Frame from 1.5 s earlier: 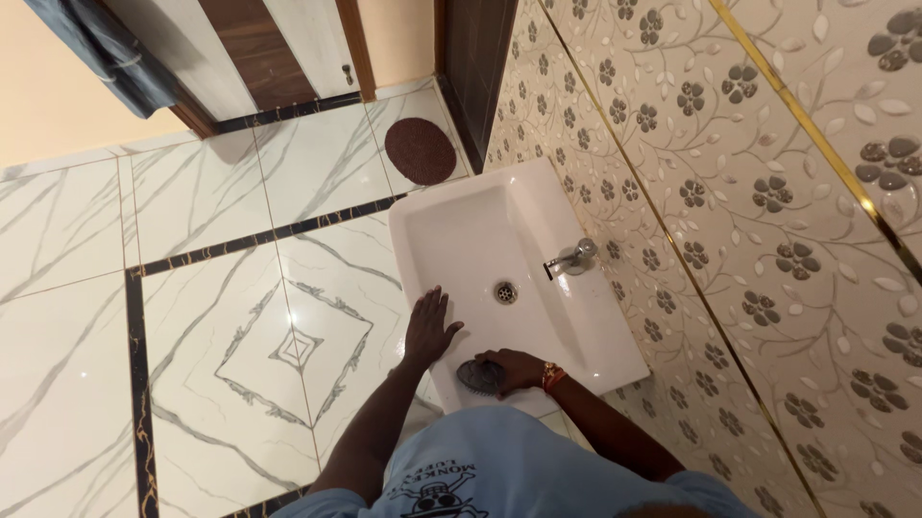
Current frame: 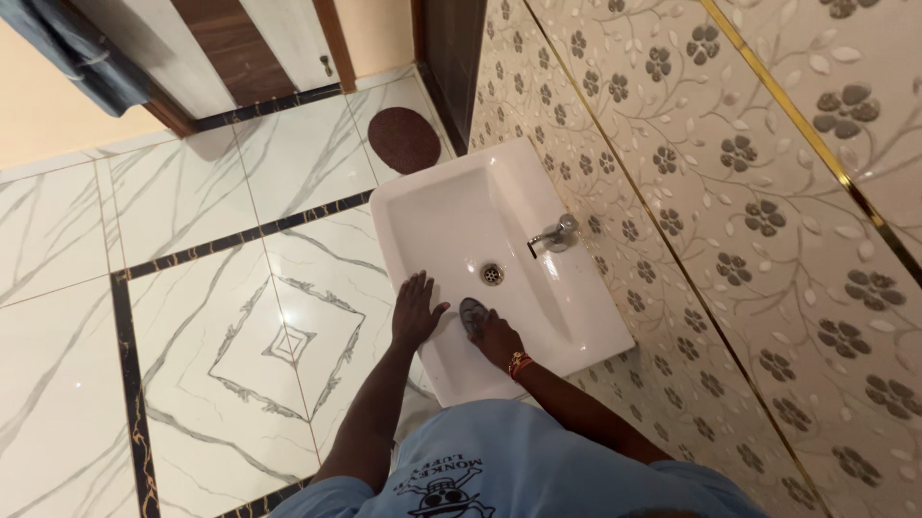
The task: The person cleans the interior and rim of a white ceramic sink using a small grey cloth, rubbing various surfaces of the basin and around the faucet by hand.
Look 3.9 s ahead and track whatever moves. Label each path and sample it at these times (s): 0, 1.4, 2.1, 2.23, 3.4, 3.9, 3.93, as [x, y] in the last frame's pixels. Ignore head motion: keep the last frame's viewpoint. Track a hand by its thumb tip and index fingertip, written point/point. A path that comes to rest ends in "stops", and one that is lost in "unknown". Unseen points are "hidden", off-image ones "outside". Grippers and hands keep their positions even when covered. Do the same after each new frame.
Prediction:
small grey cloth: [473, 315] [509, 329] [510, 328] [514, 326] [488, 306] [495, 311] [497, 317]
left hand: [449, 303]/[428, 278] [448, 305]/[430, 280] [448, 305]/[430, 274] [455, 314]/[435, 283] [488, 312]/[457, 290] stops
right hand: [469, 337]/[475, 313] [500, 343]/[503, 334] [516, 337]/[513, 322] [522, 339]/[524, 317] [504, 315]/[477, 288] [519, 324]/[484, 301] [521, 326]/[485, 305]

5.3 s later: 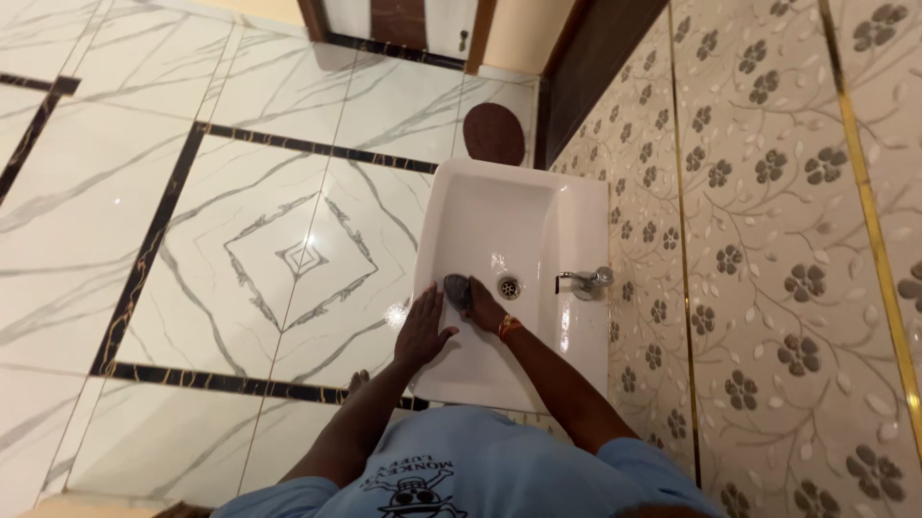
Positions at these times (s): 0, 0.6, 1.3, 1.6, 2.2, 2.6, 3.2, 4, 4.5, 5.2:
small grey cloth: [458, 292] [444, 348] [459, 327] [476, 280] [512, 206] [546, 195] [561, 193] [628, 265] [650, 333] [608, 238]
left hand: [459, 328]/[437, 290] [439, 346]/[443, 316] [452, 341]/[467, 306] [463, 285]/[482, 250] [473, 226]/[493, 199] [514, 175]/[542, 153] [573, 189]/[608, 169] [605, 222]/[631, 204] stops
right hand: [458, 310]/[468, 269] [435, 366]/[463, 334] [452, 335]/[470, 312] [470, 289]/[481, 263] [500, 215]/[514, 200] [535, 201]/[556, 186] [550, 192]/[565, 190] [614, 263]/[638, 263] [636, 330]/[657, 329] [590, 236]/[617, 238]

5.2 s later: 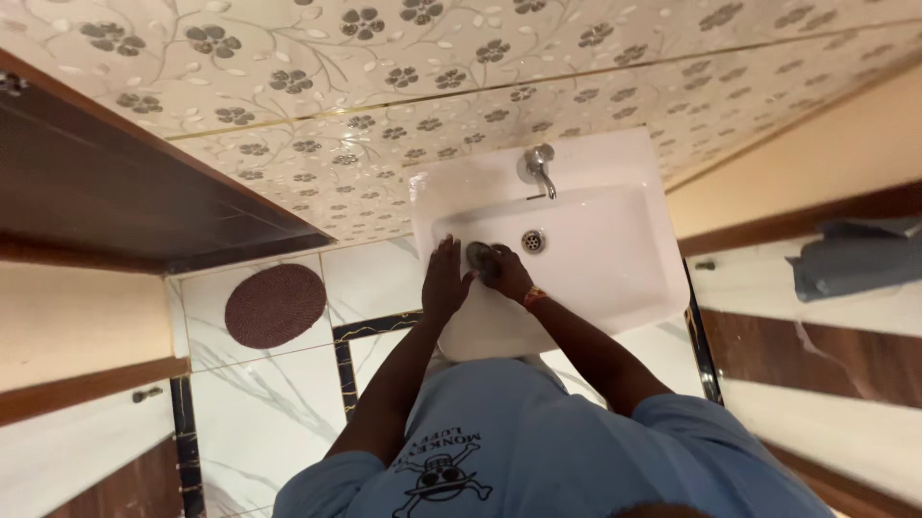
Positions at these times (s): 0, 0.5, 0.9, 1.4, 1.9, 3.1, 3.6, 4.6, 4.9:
small grey cloth: [483, 260] [573, 267] [471, 276] [517, 248] [496, 242] [574, 227] [471, 255] [506, 278] [515, 278]
left hand: [477, 272]/[455, 241] [483, 280]/[462, 247] [471, 261]/[455, 225] [470, 271]/[449, 231] [471, 266]/[450, 226] [471, 264]/[451, 225] [467, 263]/[451, 225] [459, 262]/[449, 228] [460, 262]/[450, 228]
right hand: [482, 279]/[482, 252] [568, 271]/[571, 262] [468, 293]/[479, 266] [508, 263]/[516, 242] [489, 257]/[496, 235] [569, 236]/[574, 221] [468, 276]/[474, 252] [485, 302]/[496, 266] [499, 308]/[501, 276]

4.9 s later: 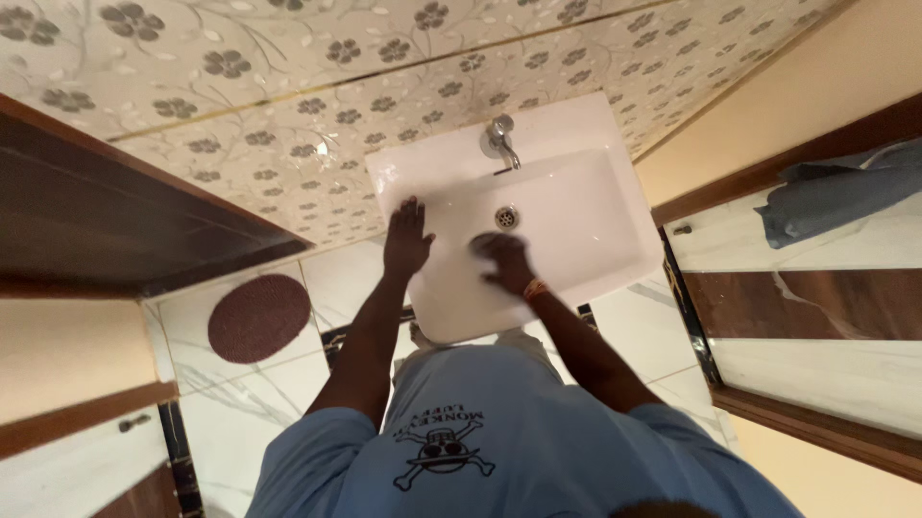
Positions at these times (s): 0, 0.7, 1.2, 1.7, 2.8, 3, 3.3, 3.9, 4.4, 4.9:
small grey cloth: [490, 246] [522, 292] [550, 293] [509, 288] [556, 275] [533, 275] [497, 284] [519, 271] [480, 253] [467, 217]
left hand: [434, 236]/[420, 203] [506, 268]/[494, 247] [554, 310]/[545, 284] [549, 299]/[518, 272] [564, 285]/[553, 259] [534, 283]/[531, 264] [504, 280]/[499, 275] [524, 278]/[528, 273] [485, 266]/[485, 245] [483, 247]/[475, 217]
right hand: [477, 277]/[476, 246] [514, 295]/[501, 264] [573, 258]/[570, 241] [564, 284]/[560, 275] [561, 291]/[563, 253] [560, 289]/[566, 250] [561, 289]/[568, 248] [563, 277]/[571, 241] [561, 274]/[574, 239] [545, 245]/[566, 215]

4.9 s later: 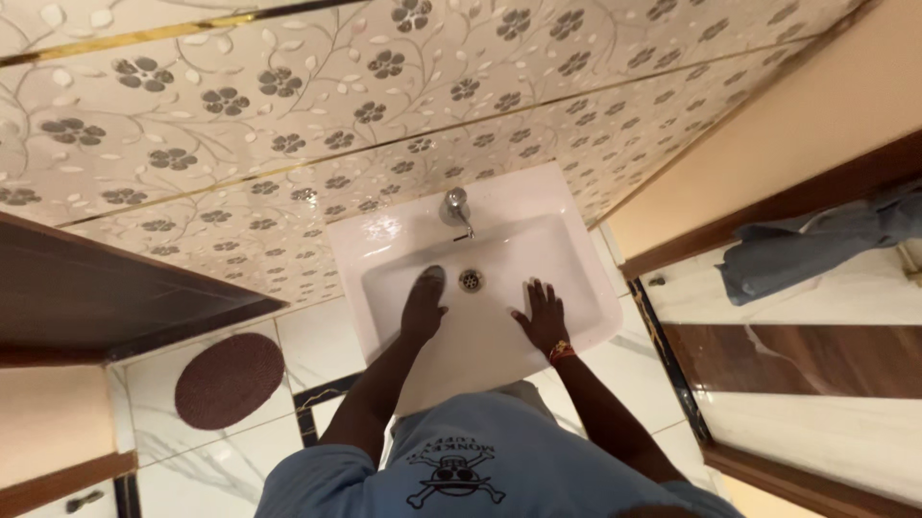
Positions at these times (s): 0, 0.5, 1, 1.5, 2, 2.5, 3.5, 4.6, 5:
small grey cloth: [432, 281] [441, 280] [484, 279] [535, 330] [457, 360] [429, 298] [437, 263] [482, 246] [440, 269]
left hand: [449, 310]/[441, 280] [443, 297]/[449, 279] [491, 292]/[478, 266] [538, 356]/[531, 306] [445, 371]/[426, 335] [410, 340]/[391, 311] [391, 293]/[377, 274] stops
right hand: [509, 309]/[530, 279] [514, 301]/[531, 263] [519, 324]/[531, 285] [536, 317]/[529, 280] [479, 375]/[455, 354] [447, 303]/[427, 295] [417, 292]/[432, 264] [468, 250]/[477, 226] [428, 280]/[431, 261]

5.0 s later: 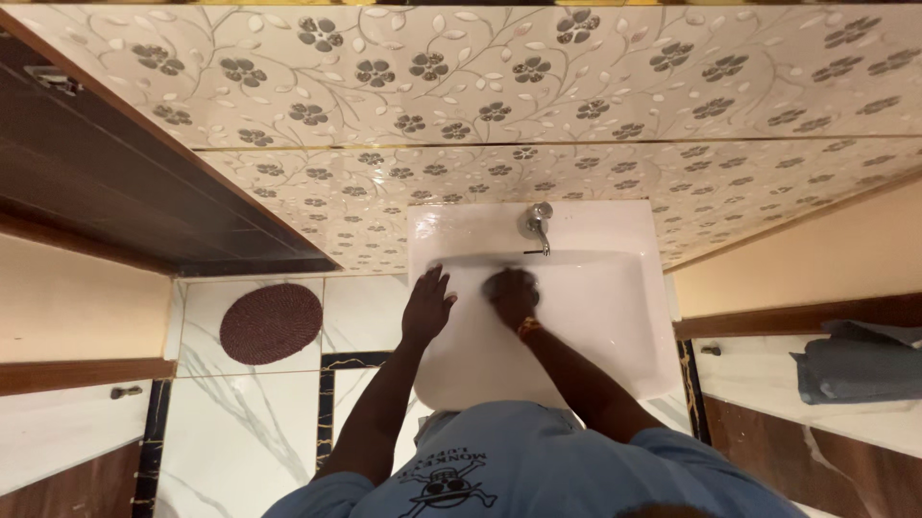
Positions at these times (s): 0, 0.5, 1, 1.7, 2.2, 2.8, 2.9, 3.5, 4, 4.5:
small grey cloth: [506, 286] [556, 273] [561, 330] [554, 284] [542, 333] [577, 318] [587, 319] [491, 317] [546, 305] [528, 278]
left hand: [456, 295]/[445, 273] [458, 294]/[448, 273] [460, 298]/[451, 278] [457, 299]/[448, 277] [457, 296]/[447, 275] [456, 301]/[446, 278] [457, 301]/[447, 278] [463, 331]/[453, 304] stops
right hand: [491, 294]/[498, 276] [535, 276]/[551, 250] [545, 331]/[555, 315] [544, 288]/[542, 270] [537, 335]/[539, 328] [575, 323]/[588, 311] [579, 328]/[597, 314] [495, 327]/[495, 303] [538, 315]/[546, 286] [518, 295]/[515, 268]

